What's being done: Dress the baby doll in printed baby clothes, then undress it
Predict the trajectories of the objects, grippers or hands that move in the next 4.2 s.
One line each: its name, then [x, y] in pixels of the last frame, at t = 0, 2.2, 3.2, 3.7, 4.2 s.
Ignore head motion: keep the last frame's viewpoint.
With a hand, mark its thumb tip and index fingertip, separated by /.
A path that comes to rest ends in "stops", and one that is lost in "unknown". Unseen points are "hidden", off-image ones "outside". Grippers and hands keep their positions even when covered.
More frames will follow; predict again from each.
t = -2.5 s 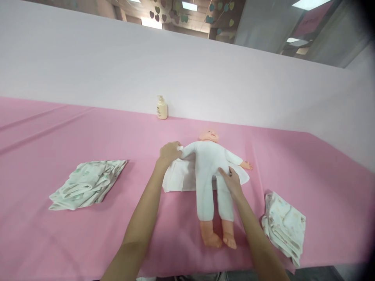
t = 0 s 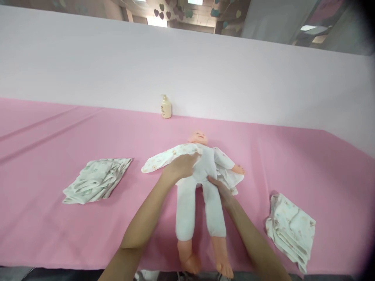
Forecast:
baby doll: [199, 178] [197, 183] [188, 182] [189, 181] [191, 179]
printed baby shirt: [187, 156] [182, 157] [183, 158] [209, 162] [198, 160]
left hand: [192, 168]/[200, 155] [221, 153]/[216, 145] [222, 160]/[217, 154] unknown
right hand: [207, 177]/[203, 175] [229, 144]/[230, 147] [235, 146]/[232, 143] [220, 152]/[216, 147] [200, 170]/[187, 168]

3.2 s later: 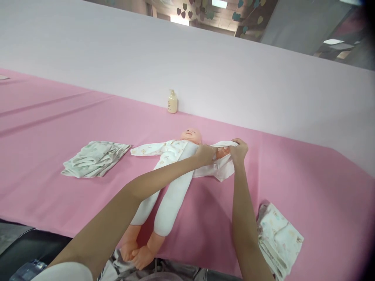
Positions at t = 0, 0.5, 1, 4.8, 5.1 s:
baby doll: [175, 172] [181, 170] [188, 168] stops
printed baby shirt: [179, 152] [203, 160] [192, 156] [188, 158] [187, 157]
right hand: [232, 148]/[230, 145] [215, 152]/[213, 147] [192, 165]/[180, 161] [194, 151]/[194, 155] [199, 149]/[196, 143]

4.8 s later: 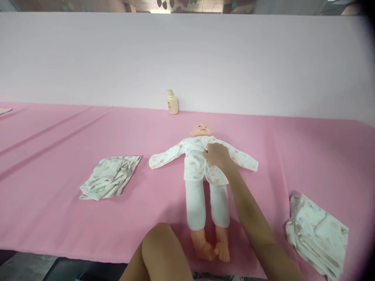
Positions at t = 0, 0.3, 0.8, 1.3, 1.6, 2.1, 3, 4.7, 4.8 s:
printed baby pants: [318, 236] [318, 236] [318, 236] [318, 236] [318, 236] [318, 225] outside outside outside
right hand: [208, 151]/[209, 155] [214, 149]/[209, 142] [216, 148]/[207, 143] unknown

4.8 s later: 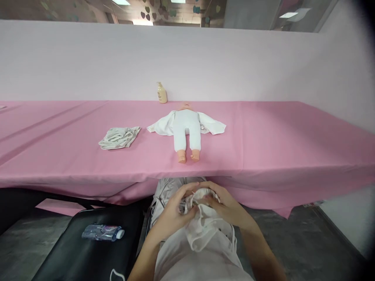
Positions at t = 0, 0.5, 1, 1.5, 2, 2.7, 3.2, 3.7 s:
printed baby pants: [202, 217] [198, 188] [177, 194] [177, 195] [195, 198] [189, 213] [204, 215] [199, 218]
left hand: [195, 206]/[198, 184] [179, 187]/[185, 171] [174, 176]/[182, 169] [171, 174]/[173, 165] [184, 181]/[185, 177] [185, 202]/[176, 205] [202, 227]/[197, 224] [196, 210]/[196, 209]
right hand: [202, 196]/[194, 188] [220, 175]/[210, 169] [188, 198]/[183, 193] [188, 203]/[179, 201] [203, 179]/[203, 185] [196, 243]/[184, 198] [209, 192]/[205, 186] [199, 223]/[198, 218]

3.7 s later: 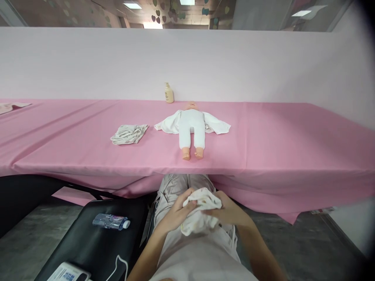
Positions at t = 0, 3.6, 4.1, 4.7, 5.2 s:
baby doll: [192, 126] [183, 119] [186, 119] [186, 123] [187, 117]
printed baby pants: [200, 211] [188, 149] [191, 153] [193, 157] [193, 153]
right hand: [200, 215]/[200, 211] [179, 137]/[175, 139] [180, 129]/[178, 125] [176, 142]/[174, 132] [177, 154]/[171, 146]

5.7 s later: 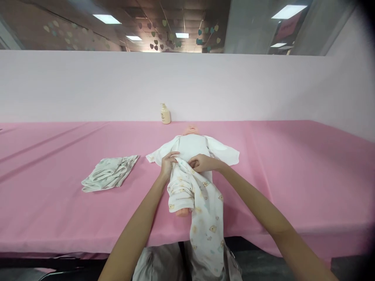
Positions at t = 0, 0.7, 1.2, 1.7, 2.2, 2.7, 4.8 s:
printed baby pants: [198, 199] [198, 197] [194, 194] [193, 193] [190, 185] stops
left hand: [177, 162]/[179, 153] [189, 166]/[188, 167] [185, 154]/[186, 158] [191, 173]/[192, 164] [187, 160]/[190, 160] [184, 161]/[190, 160] [193, 166]/[194, 162]
right hand: [194, 170]/[189, 170] [193, 155]/[194, 155] [185, 157]/[183, 163] [188, 157]/[184, 159] [188, 157]/[183, 159] [190, 174]/[183, 166] [189, 160]/[185, 159]

